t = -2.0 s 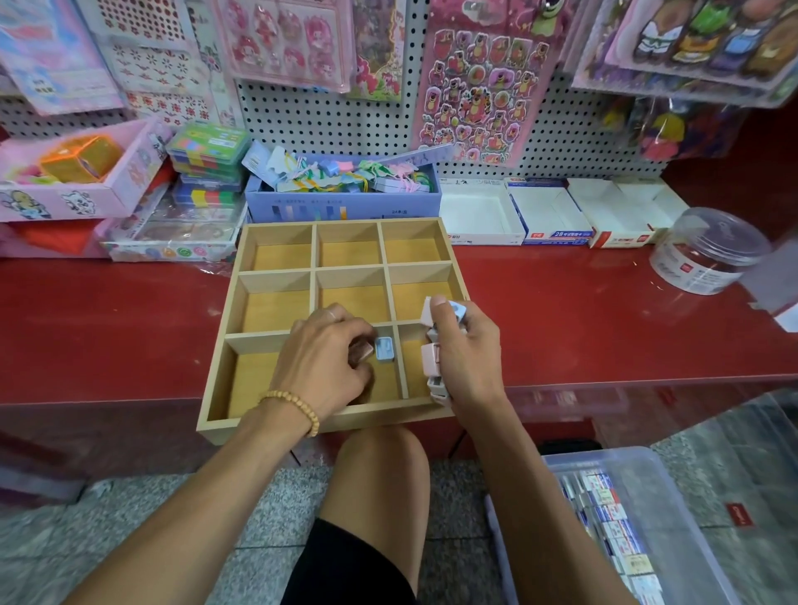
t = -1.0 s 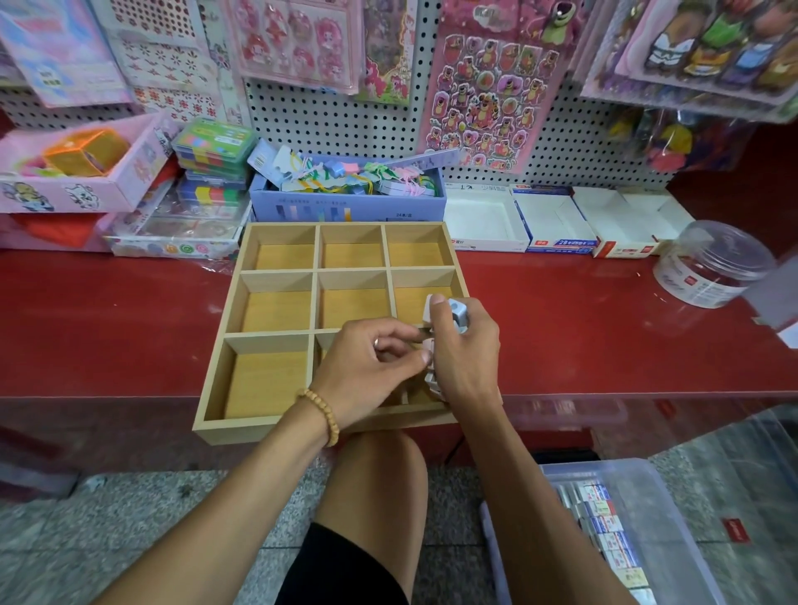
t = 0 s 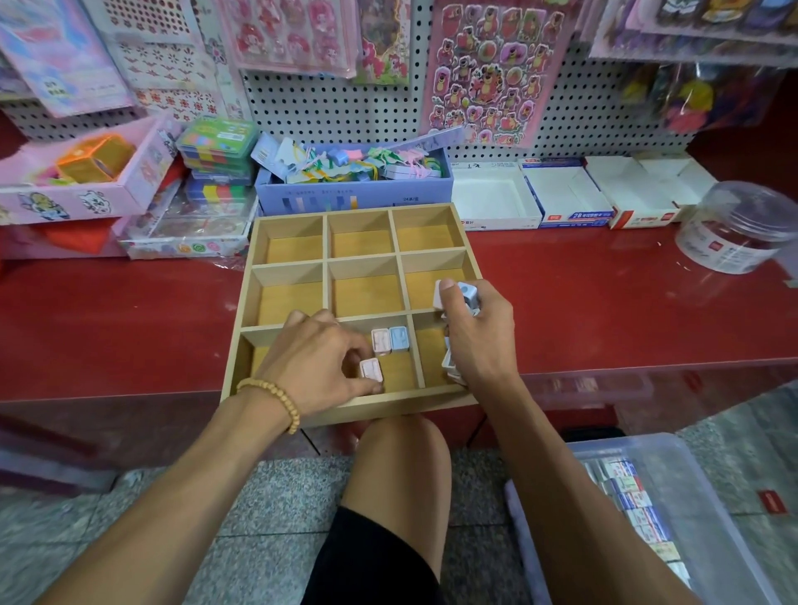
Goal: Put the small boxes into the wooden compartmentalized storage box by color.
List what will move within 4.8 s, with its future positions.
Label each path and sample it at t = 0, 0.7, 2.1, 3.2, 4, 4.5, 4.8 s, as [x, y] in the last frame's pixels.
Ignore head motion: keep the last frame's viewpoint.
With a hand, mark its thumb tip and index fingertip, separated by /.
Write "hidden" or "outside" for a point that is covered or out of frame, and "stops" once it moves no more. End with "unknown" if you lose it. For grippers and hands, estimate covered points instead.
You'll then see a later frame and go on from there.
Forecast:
handful of small pastel boxes: [456, 309] [448, 309] [444, 321] [452, 313] [455, 306] [446, 308] [444, 311]
small pink box: [370, 371] hidden [365, 343] hidden hidden hidden hidden
small white box: hidden hidden [450, 368] [456, 356] [385, 316] [352, 318] [377, 340]
small pink box: hidden hidden hidden [464, 375] [457, 365] [450, 370] [448, 369]
left hand: [390, 381]/[376, 354] [403, 318]/[397, 292] [343, 369]/[354, 332] [452, 364]/[445, 336] [369, 311]/[378, 297] [373, 324]/[374, 293] [389, 354]/[383, 322]
right hand: [449, 276]/[444, 299] [436, 281]/[431, 303] [424, 290]/[419, 313] [450, 274]/[436, 292] [457, 271]/[439, 287] [439, 279]/[430, 298] [438, 277]/[429, 299]

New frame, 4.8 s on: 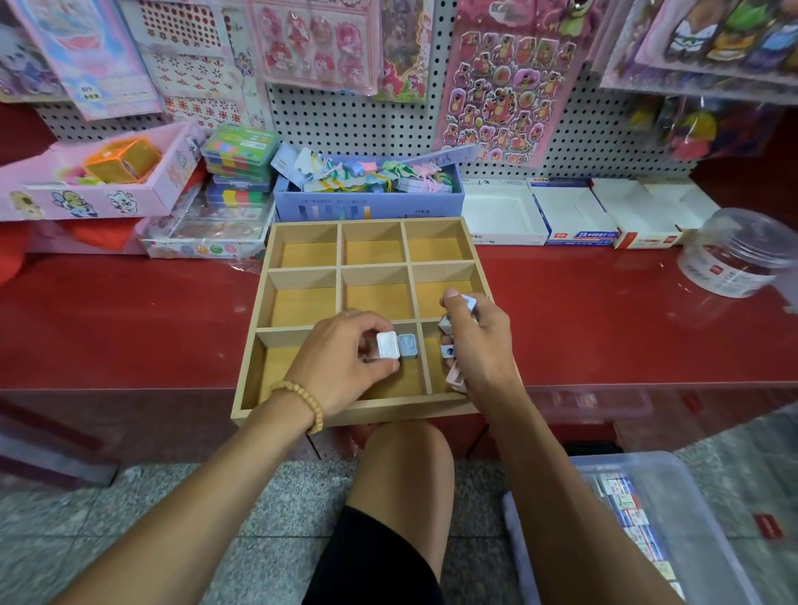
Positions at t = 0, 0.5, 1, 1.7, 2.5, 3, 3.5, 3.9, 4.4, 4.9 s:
small white box: [388, 346] [408, 346] stops
small pink box: [455, 377] [456, 377] [456, 374] [414, 322] [382, 329] [391, 342] hidden hidden hidden hidden
small blue box: [448, 352] [448, 351] [450, 348] [450, 351] [453, 351] [452, 352] [454, 350] [445, 346] [454, 355] [421, 329]
left hand: [399, 360]/[395, 329] [414, 354]/[413, 320] [421, 350]/[419, 335] [403, 317]/[414, 317] [393, 346]/[394, 318] [400, 342]/[396, 324] [440, 343]/[425, 326] [428, 353]/[425, 319] [453, 375]/[456, 338] [425, 348]/[417, 319]

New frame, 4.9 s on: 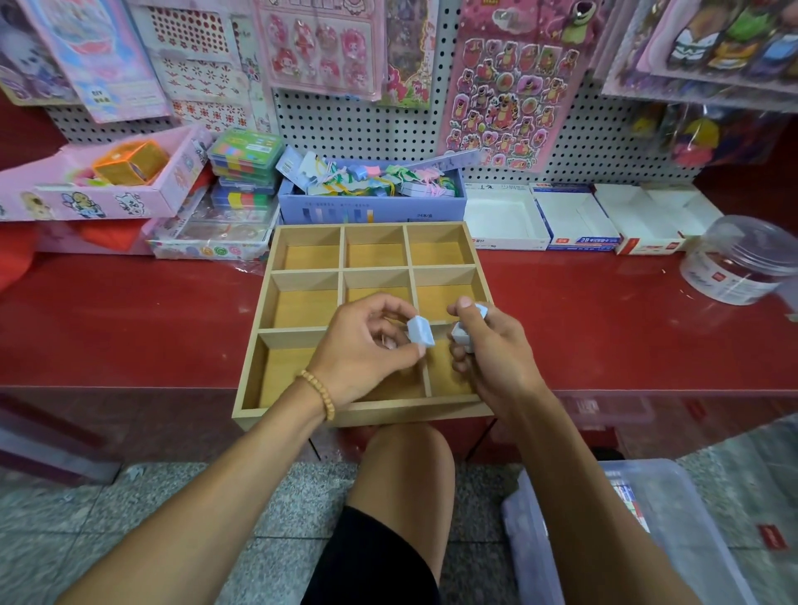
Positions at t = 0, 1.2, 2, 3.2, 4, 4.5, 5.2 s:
handful of small pastel boxes: [465, 328] [459, 333] [459, 341] [462, 331] [461, 338] [462, 346] hidden
small blue box: [420, 332] [373, 345] hidden [372, 345] stops
small pale blue box: hidden [453, 321] [410, 336] [355, 351] [353, 347] hidden hidden
small white box: hidden hidden hidden [458, 329] [444, 335] [417, 353] [409, 379]
left hand: [424, 350]/[416, 322] [383, 346]/[382, 318] [418, 354]/[422, 323] [366, 369]/[354, 337] [360, 350]/[361, 327] [427, 379]/[433, 333] [414, 383]/[410, 364]
right hand: [457, 298]/[444, 314] [439, 317]/[442, 333] [419, 330]/[428, 350] [448, 320]/[442, 324] [442, 329]/[444, 323] [416, 343]/[420, 344] [454, 341]/[458, 353]

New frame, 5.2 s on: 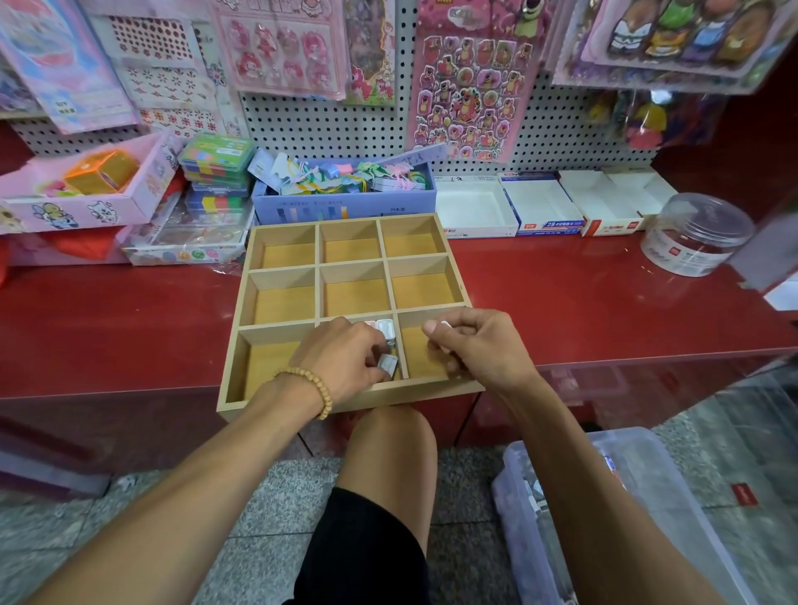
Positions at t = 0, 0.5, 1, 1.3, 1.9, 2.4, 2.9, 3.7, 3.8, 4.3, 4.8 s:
small white box: [445, 326] [436, 328] [412, 334] [396, 340] [388, 350] stops
handful of small white boxes: hidden hidden hidden hidden hidden hidden hidden [559, 514] [559, 514] [540, 528] [541, 525]
left hand: [392, 368]/[388, 351] [389, 357]/[391, 348] [417, 352]/[420, 325] [406, 359]/[400, 331] [396, 357]/[394, 336] [419, 352]/[416, 340] [600, 500]/[603, 504] [564, 507]/[546, 501] stops
right hand: [426, 324]/[431, 336] [432, 328]/[437, 326] [414, 328]/[422, 332] [424, 329]/[421, 335] [527, 321]/[508, 321] [544, 339]/[525, 338] [692, 454]/[677, 458] [549, 512]/[556, 497] [533, 506]/[541, 483] [513, 537]/[513, 510] [515, 532]/[520, 517]

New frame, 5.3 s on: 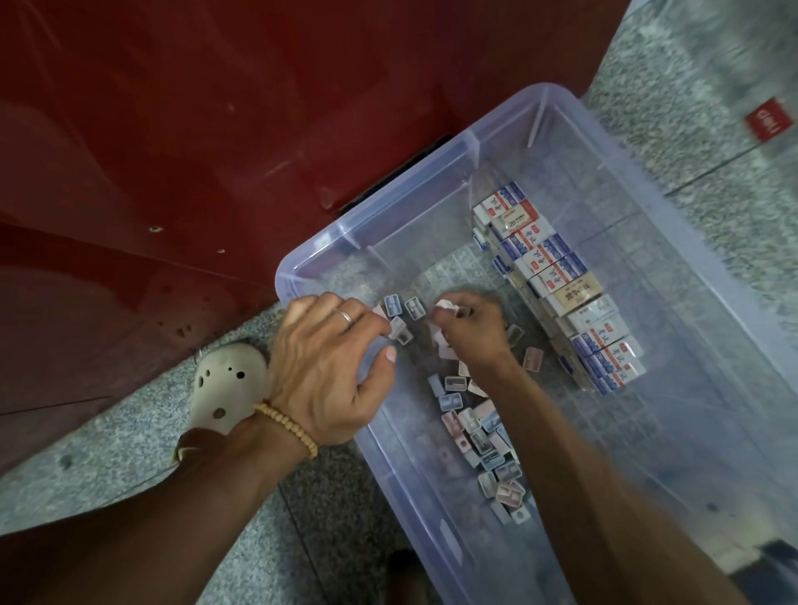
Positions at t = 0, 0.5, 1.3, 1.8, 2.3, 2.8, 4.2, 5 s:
handful of small white boxes: [445, 324] [418, 115] hidden hidden hidden hidden hidden hidden
left hand: [391, 341]/[381, 334] [450, 230]/[431, 147] unknown
right hand: [431, 309]/[432, 308] [403, 123]/[403, 166] unknown

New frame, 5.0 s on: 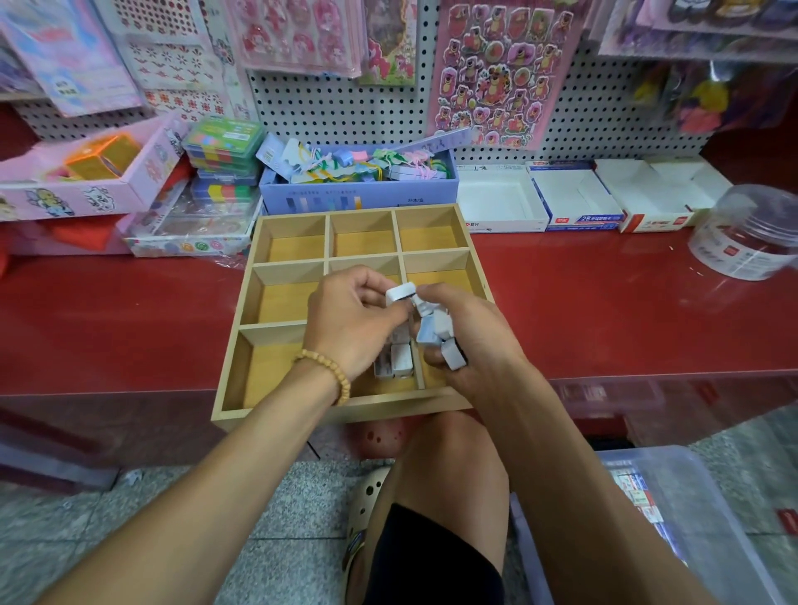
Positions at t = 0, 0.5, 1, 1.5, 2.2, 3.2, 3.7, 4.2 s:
handful of small white boxes: [435, 328] [448, 327] [460, 331] [458, 330] [453, 307] [425, 343] [429, 346] [450, 339]
small white box: [400, 293] [414, 302] [375, 359] [384, 358] hidden [381, 361] stops
small white box: [453, 355] [467, 353] [472, 357] [470, 356] [451, 336] [389, 297] [372, 313] [361, 373]
left hand: [412, 307]/[400, 294] [425, 323]/[409, 285] [390, 375]/[395, 334] [395, 373]/[397, 335] [438, 347]/[448, 327] [397, 320]/[402, 272] [384, 332]/[385, 298] [370, 381]/[376, 342]
right hand: [414, 296]/[413, 303] [424, 297]/[424, 301] [440, 296]/[437, 300] [440, 296]/[439, 300] [438, 282]/[436, 286] [392, 305]/[396, 318] [398, 299]/[407, 320] [427, 298]/[433, 314]

